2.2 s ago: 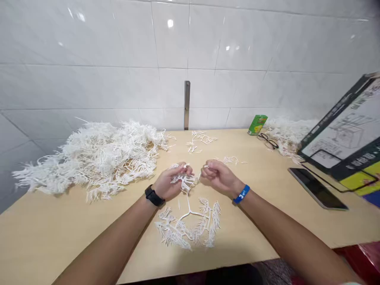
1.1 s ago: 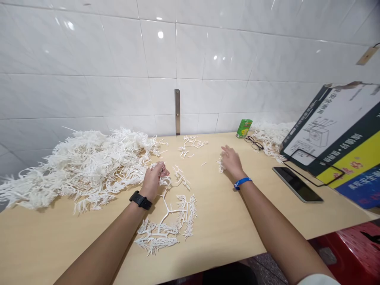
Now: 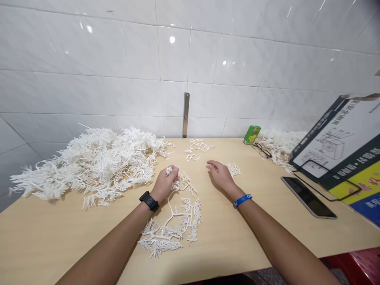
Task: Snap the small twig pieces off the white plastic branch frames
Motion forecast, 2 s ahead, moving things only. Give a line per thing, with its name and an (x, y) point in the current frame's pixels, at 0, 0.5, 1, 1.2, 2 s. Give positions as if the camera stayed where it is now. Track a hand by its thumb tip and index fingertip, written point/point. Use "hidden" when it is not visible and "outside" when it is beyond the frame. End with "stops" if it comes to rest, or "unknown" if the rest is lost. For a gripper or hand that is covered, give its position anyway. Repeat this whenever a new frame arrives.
white plastic branch frame: (174, 216) (178, 227) (178, 229) stops
left hand: (180, 168)/(176, 178) (196, 194)/(192, 191) (191, 179)/(189, 190) stops
right hand: (211, 166)/(207, 166) (192, 183)/(193, 186) (194, 181)/(195, 185) (193, 181)/(195, 185) (190, 188)/(193, 188)

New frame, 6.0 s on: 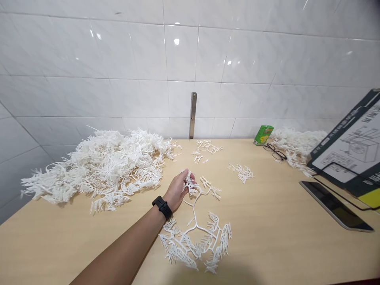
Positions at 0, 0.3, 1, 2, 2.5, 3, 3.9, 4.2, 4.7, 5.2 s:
white plastic branch frame: (197, 227) (196, 227) (194, 228) (196, 233) (195, 233) (194, 228) (191, 233) (191, 234) (194, 229) (193, 228)
left hand: (188, 169)/(192, 177) (186, 172)/(195, 177) (192, 187)/(193, 190) (199, 179)/(193, 189) (193, 175)/(192, 185) (190, 172)/(189, 182) (195, 177)/(191, 186) (193, 175)/(191, 185) (189, 171)/(189, 180) (194, 174)/(195, 179)

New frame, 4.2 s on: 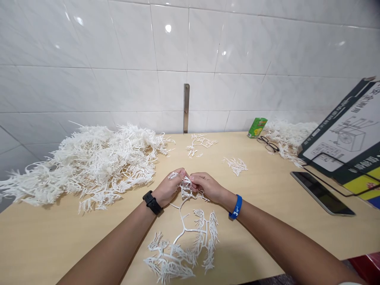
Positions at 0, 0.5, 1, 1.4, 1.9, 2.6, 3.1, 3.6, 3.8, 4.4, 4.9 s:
white plastic branch frame: (185, 230) (188, 225) (187, 224) (188, 224) (182, 219) (182, 219) (182, 217) (182, 218) (182, 217) (182, 222) (184, 224)
left hand: (186, 171)/(184, 181) (182, 167)/(183, 176) (188, 170)/(189, 174) (190, 171)/(195, 171) (180, 165)/(183, 169) (193, 178)/(195, 178) (197, 181)/(192, 171) (192, 176)/(189, 179) (189, 176)/(188, 178) (195, 181)/(188, 185) (193, 177)/(189, 180)
right hand: (190, 177)/(197, 187) (217, 161)/(217, 166) (186, 180)/(190, 186) (187, 179)/(193, 188) (188, 181)/(192, 189) (190, 178)/(187, 176) (195, 172)/(193, 174) (194, 174)/(191, 176) (194, 176)/(191, 178) (193, 182)/(195, 185) (197, 174)/(199, 178)

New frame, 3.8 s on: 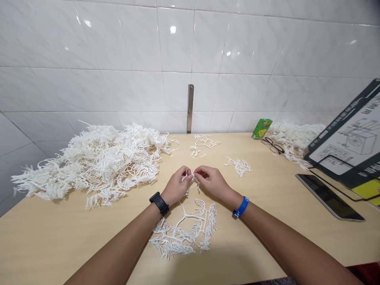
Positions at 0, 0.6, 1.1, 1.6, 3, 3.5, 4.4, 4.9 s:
white plastic branch frame: (185, 216) (185, 220) (186, 222) (188, 224) (190, 225) (192, 229) (194, 230) (195, 232)
left hand: (192, 175)/(191, 177) (198, 180)/(191, 184) (196, 177)/(192, 180) (195, 175)/(191, 177) (193, 174)/(192, 176) (197, 180)/(194, 184) (193, 173)/(192, 177) (195, 175)/(193, 180)
right hand: (197, 175)/(194, 177) (196, 182)/(199, 185) (200, 174)/(202, 178) (204, 168)/(201, 170) (206, 168)/(203, 171) (191, 181)/(199, 188) (216, 164)/(212, 164) (193, 180)/(198, 186)

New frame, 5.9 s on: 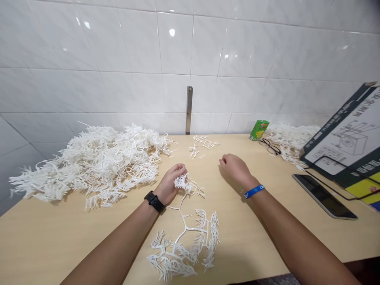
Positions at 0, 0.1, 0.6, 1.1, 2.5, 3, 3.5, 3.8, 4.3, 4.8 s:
white plastic branch frame: (186, 229) (186, 229) (189, 225) (191, 221) (184, 213) (189, 221) (188, 225) (188, 225) (181, 214) (181, 217)
left hand: (187, 170)/(184, 171) (187, 171)/(185, 170) (193, 175)/(189, 171) (195, 184)/(197, 171) (194, 176)/(194, 176) (194, 174)/(192, 180) (193, 178)/(192, 182) (190, 175)/(187, 179) (189, 171)/(187, 173) (196, 177)/(193, 179)
right hand: (223, 162)/(224, 168) (231, 164)/(230, 166) (194, 175)/(198, 184) (196, 173)/(196, 181) (193, 176)/(197, 181) (195, 180)/(197, 189) (197, 182)/(199, 192) (201, 176)/(202, 186) (225, 167)/(223, 168) (193, 182)/(198, 188)

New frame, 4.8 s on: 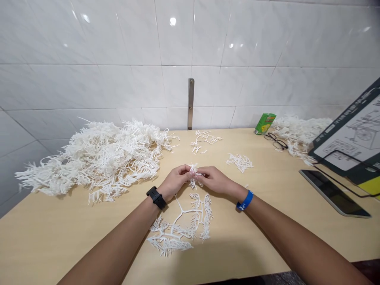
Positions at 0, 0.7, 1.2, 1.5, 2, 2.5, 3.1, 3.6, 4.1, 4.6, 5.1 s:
white plastic branch frame: (182, 212) (183, 214) (186, 223) (185, 224) (185, 225) (185, 219) (184, 213) (184, 212) (184, 214) (184, 216) (185, 218)
left hand: (197, 172)/(194, 175) (197, 171)/(195, 174) (193, 171)/(193, 175) (194, 172)/(192, 176) (195, 175)/(194, 179) (189, 165)/(188, 173) (188, 162)/(186, 168) (187, 162)/(186, 168) (192, 166)/(191, 173) (202, 176)/(199, 178) (200, 172)/(196, 178)
right hand: (194, 177)/(199, 184) (192, 180)/(196, 183) (195, 178)/(198, 186) (194, 178)/(197, 185) (194, 183)/(201, 189) (197, 169)/(200, 178) (252, 144)/(250, 153) (257, 143)/(255, 154) (199, 171)/(198, 173) (198, 171)/(203, 180) (198, 172)/(202, 182)

